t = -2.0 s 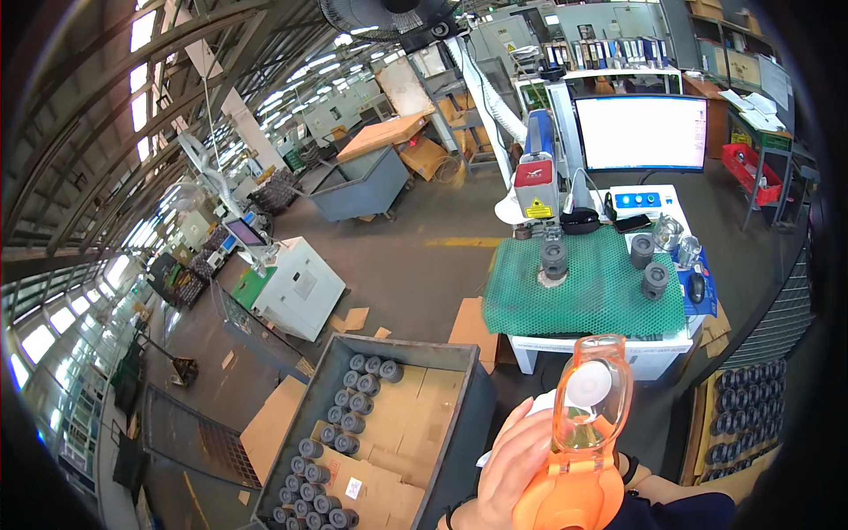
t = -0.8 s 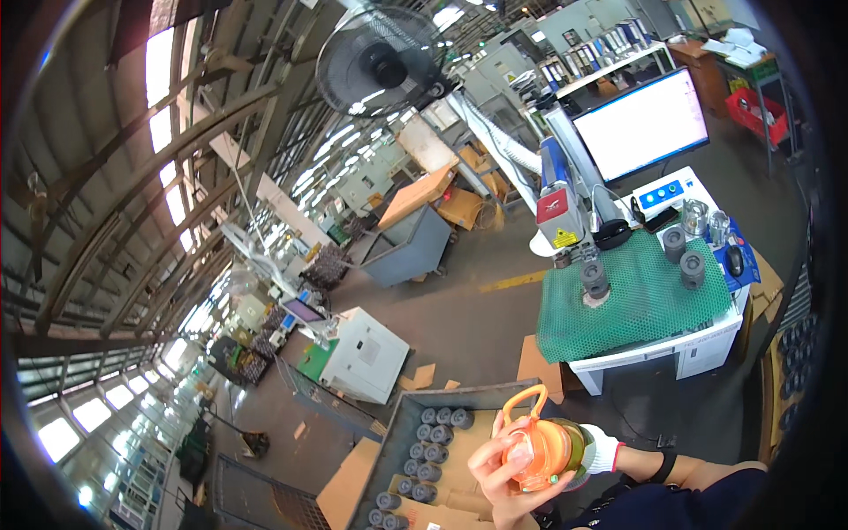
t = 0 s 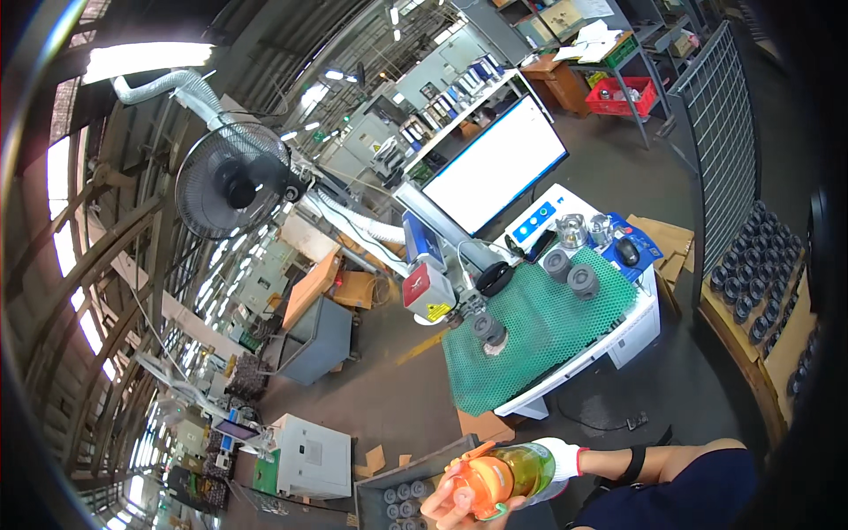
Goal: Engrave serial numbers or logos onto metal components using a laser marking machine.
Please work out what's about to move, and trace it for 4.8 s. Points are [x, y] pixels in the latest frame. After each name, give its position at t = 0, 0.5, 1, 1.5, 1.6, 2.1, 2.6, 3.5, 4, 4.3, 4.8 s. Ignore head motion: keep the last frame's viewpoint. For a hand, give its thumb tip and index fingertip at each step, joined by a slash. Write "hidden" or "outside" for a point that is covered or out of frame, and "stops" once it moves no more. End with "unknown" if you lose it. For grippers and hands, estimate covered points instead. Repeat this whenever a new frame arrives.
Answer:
drink bottle with orange lid: [506, 477] [529, 449] [514, 436] [528, 396] [546, 372] [601, 199] [584, 207] [571, 205] stops
left hand: [521, 491]/[475, 489] [533, 482]/[512, 475] [508, 460]/[465, 422] [530, 405]/[496, 374] [554, 378]/[523, 348] [612, 212]/[598, 191] [586, 210]/[579, 195] [585, 364]/[582, 363] [539, 450]/[549, 444] [553, 398]/[595, 382] [581, 345]/[612, 342]
right hand: [524, 491]/[508, 469] [536, 474]/[527, 452] [534, 462]/[531, 439] [545, 425]/[542, 404] [561, 407]/[561, 386] [649, 313]/[662, 313] [667, 297]/[676, 305] [616, 289]/[615, 294] [567, 392]/[564, 398] [580, 379]/[574, 388] [615, 327]/[611, 340]

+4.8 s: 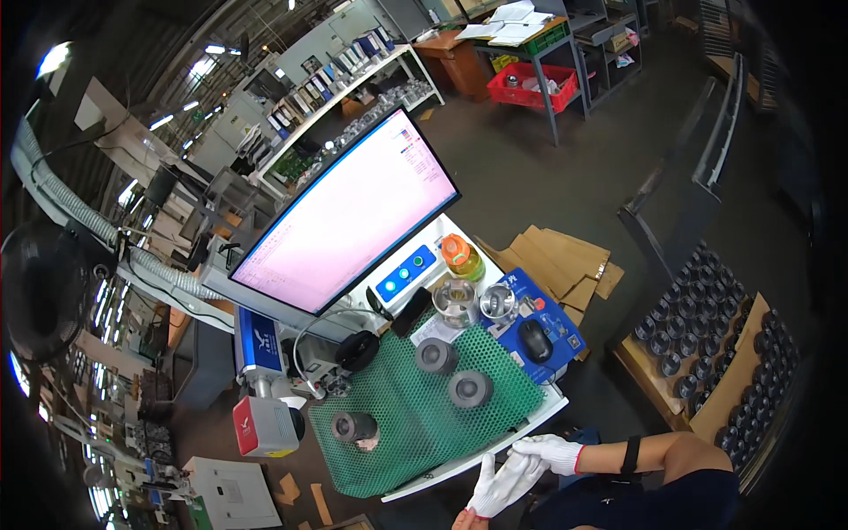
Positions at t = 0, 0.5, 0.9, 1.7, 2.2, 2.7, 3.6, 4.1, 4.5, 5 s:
left hand: [470, 467]/[511, 452] [458, 493]/[477, 483] outside/[518, 529] outside outside outside outside/[490, 528] outside outside unknown
right hand: [515, 446]/[510, 453] [507, 509]/[504, 500] outside/[520, 528] outside outside outside outside outside outside outside

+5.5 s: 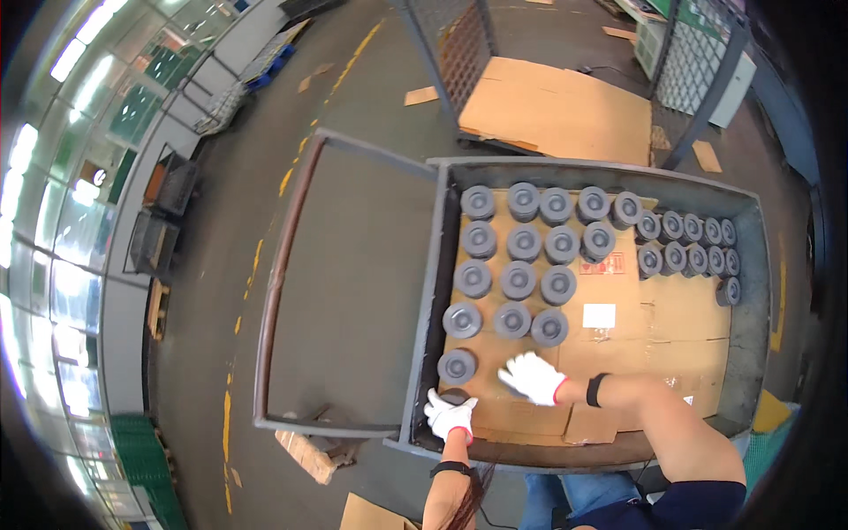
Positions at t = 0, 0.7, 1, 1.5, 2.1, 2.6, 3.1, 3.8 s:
dark grey metal piston: [453, 400] [467, 395] [573, 450] [716, 492] hidden hidden hidden hidden
dark grey metal piston: [515, 378] [573, 413] [658, 471] hidden hidden hidden hidden hidden
left hand: [477, 403]/[430, 392] [478, 398]/[454, 375] [562, 441]/[559, 411] [706, 499]/[724, 466] unknown
right hand: [523, 384]/[506, 372] [559, 438]/[574, 396] [645, 484]/[674, 448] unknown

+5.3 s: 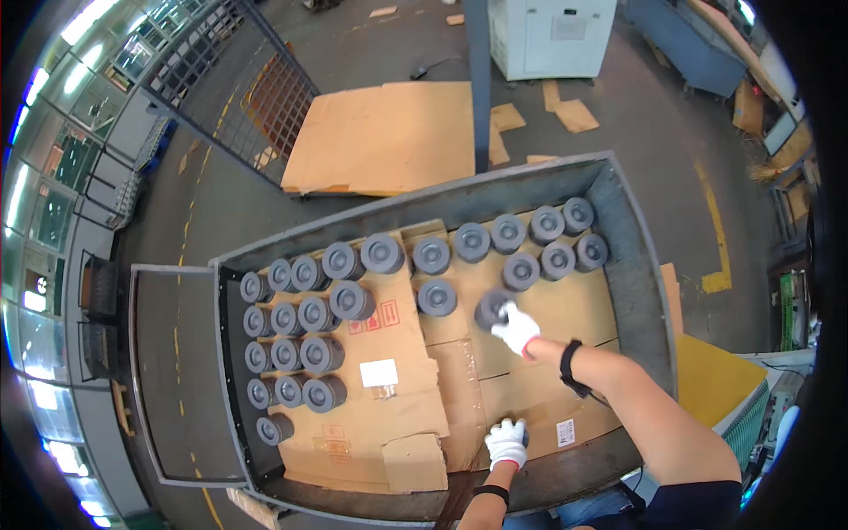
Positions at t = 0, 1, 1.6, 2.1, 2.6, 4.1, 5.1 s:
dark grey metal piston: [734, 489] [734, 489] [734, 489] [734, 489] [734, 489] [646, 481] [719, 503]
dark grey metal piston: [514, 435] [618, 498] hidden hidden hidden [732, 482] hidden
dark grey metal piston: [493, 311] outside outside hidden hidden hidden hidden
left hand: [520, 445]/[522, 421] [610, 484]/[612, 465] [716, 508]/[712, 489] unknown
right hand: [493, 330]/[502, 313] outside outside unknown

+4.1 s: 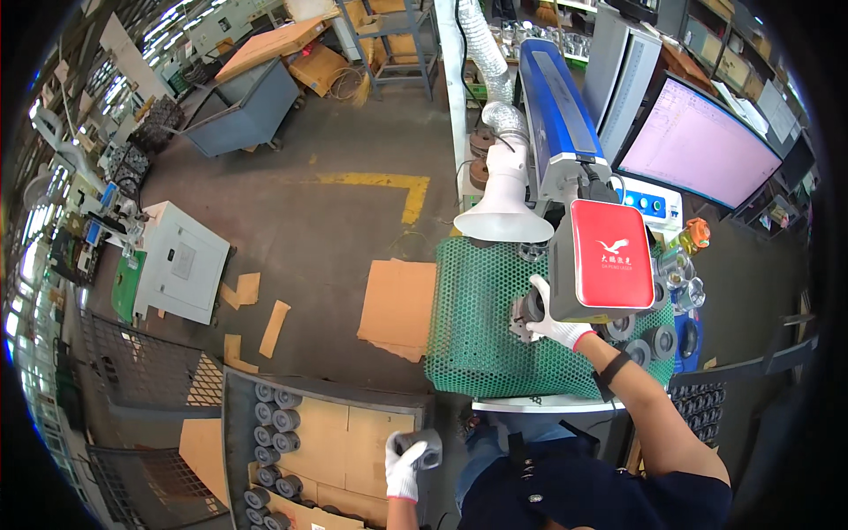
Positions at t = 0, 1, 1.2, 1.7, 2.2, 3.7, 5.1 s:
dark grey metal piston: [420, 449] [441, 428] [438, 433] [440, 430] [400, 431] [479, 279] [483, 277]
dark grey metal piston: [635, 354] [635, 354] [635, 354] [635, 354] [635, 354] [635, 354] [491, 413]
left hand: [423, 445]/[404, 433] [466, 433]/[421, 391] [463, 437]/[420, 396] [466, 433]/[426, 392] [431, 436]/[378, 397] [414, 428]/[423, 424] [503, 433]/[484, 427]
right hand: [531, 332]/[533, 304] [545, 389]/[557, 362] [542, 412]/[549, 390] [517, 433]/[517, 417] [496, 438]/[496, 422] [471, 328]/[468, 308] [500, 423]/[480, 393]

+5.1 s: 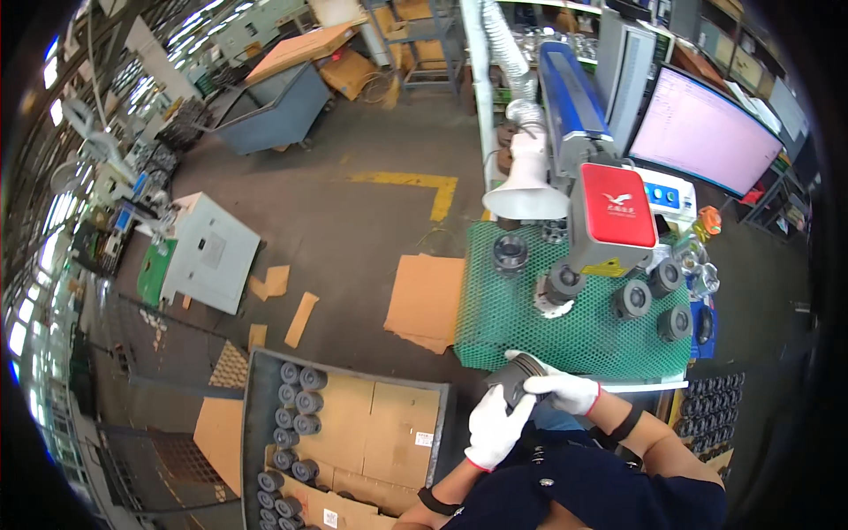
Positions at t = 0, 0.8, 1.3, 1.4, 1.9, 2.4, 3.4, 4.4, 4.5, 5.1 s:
dark grey metal piston: [632, 299] [632, 299] [632, 299] [632, 299] [632, 299] [632, 299] [632, 299] [544, 375] [513, 370] [604, 376]
dark grey metal piston: [562, 284] [535, 282] [449, 416] [445, 424] [455, 390] [478, 394] [505, 294] [508, 287] stops
dark grey metal piston: [518, 378] [590, 320] [557, 285] [555, 288] [560, 281] [565, 283] [565, 283] [565, 283] [565, 283] hidden
left hand: [529, 397]/[510, 393] [547, 292]/[519, 270] [453, 415]/[440, 405] [449, 425]/[436, 414] [476, 400]/[435, 369] [495, 402]/[463, 364] [451, 376]/[472, 377] [527, 396]/[519, 382] [515, 390]/[504, 380] [579, 307]/[562, 273]
right hand: [526, 382]/[508, 359] [584, 331]/[596, 297] [558, 305]/[564, 262] [558, 300]/[557, 262] [556, 304]/[567, 268] [549, 393]/[555, 365] [512, 296]/[514, 307] [548, 368]/[554, 338] [521, 371]/[510, 339] [616, 364]/[600, 364]

